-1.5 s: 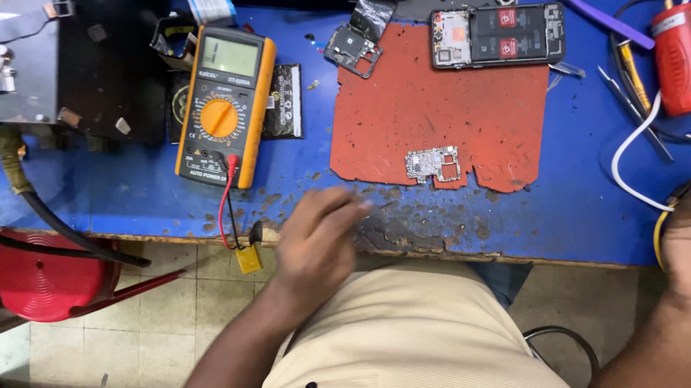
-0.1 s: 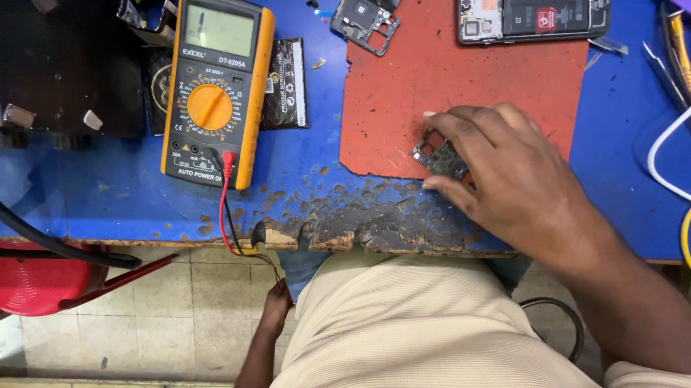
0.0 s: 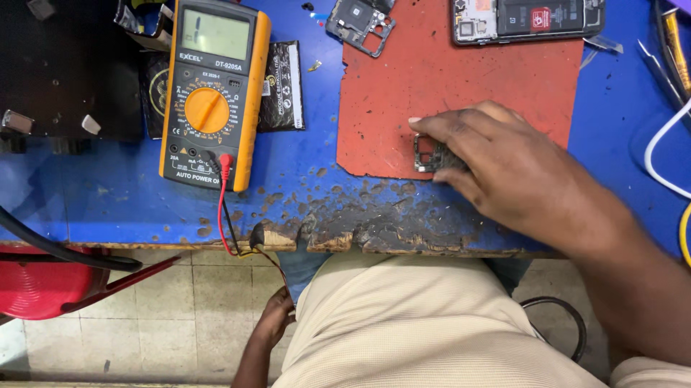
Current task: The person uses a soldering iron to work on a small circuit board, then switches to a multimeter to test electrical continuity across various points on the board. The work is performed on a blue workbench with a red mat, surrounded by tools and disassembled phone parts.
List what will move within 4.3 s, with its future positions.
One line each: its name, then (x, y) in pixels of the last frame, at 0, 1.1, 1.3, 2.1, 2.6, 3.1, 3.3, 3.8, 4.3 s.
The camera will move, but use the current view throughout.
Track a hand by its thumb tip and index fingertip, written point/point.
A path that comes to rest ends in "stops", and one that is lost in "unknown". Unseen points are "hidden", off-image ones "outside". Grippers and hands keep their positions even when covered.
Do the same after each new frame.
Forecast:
red multimeter probe with lead: hidden (405, 245) (381, 254) (405, 251) (224, 316) hidden hidden hidden hidden
black multimeter probe with lead: hidden (487, 270) (558, 252) (420, 214) (210, 304) hidden hidden hidden hidden
left hand: (298, 293)/(303, 287) (458, 285)/(486, 260) (431, 249)/(412, 194) (444, 266)/(457, 226) (245, 314)/(243, 287) (237, 197)/(212, 189) (229, 191)/(218, 188) (270, 242)/(252, 248) (294, 285)/(286, 285)
right hand: (436, 180)/(421, 121) (467, 241)/(485, 231) (517, 202)/(519, 195) (438, 215)/(436, 200) (405, 214)/(398, 191) (305, 225)/(250, 184) (271, 215)/(219, 170) (269, 205)/(211, 174) (276, 196)/(211, 169)

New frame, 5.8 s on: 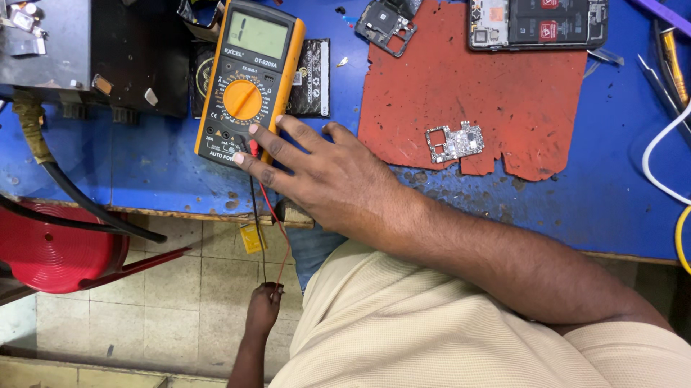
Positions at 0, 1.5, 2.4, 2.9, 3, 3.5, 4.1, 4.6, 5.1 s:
red multimeter probe with lead: hidden (521, 204) (475, 191) (504, 177) (496, 183) stops
left hand: (281, 286)/(282, 284) (401, 177)/(412, 167) (405, 188)/(412, 172) (407, 186)/(416, 168) (407, 188)/(416, 170) (406, 188)/(415, 171) stops
right hand: (292, 189)/(242, 158) (496, 193)/(507, 188) (452, 190)/(462, 175) (478, 175)/(494, 165) (470, 179)/(490, 172) stops

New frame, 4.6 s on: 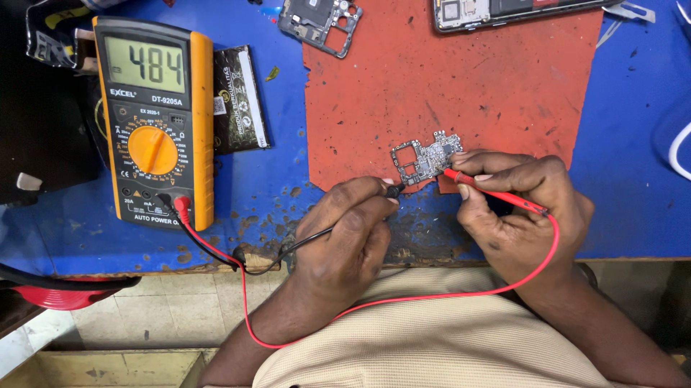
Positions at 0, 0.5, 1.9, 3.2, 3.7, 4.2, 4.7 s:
red multimeter probe with lead: (497, 193) (493, 195) (529, 172) (510, 180) (502, 184) (492, 192) (489, 191)
right hand: (463, 184)/(497, 178) (461, 185)/(495, 182) (499, 161)/(520, 160) (475, 168)/(506, 166) (470, 173)/(507, 170) (465, 175)/(495, 177) (464, 178)/(492, 178)

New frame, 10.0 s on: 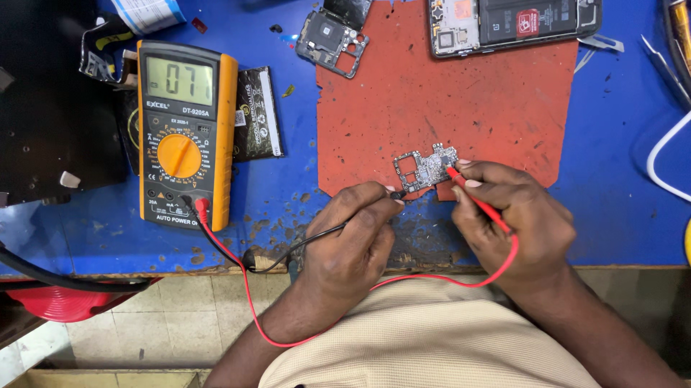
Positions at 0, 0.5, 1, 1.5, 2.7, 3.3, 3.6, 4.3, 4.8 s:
red multimeter probe with lead: (480, 202) (504, 201) (504, 199) (507, 199) (498, 201) (491, 206) stops
right hand: (457, 186)/(483, 188) (471, 189)/(503, 187) (472, 188)/(501, 183) (474, 185)/(504, 184) (465, 187)/(497, 185) (463, 187)/(495, 190) stops

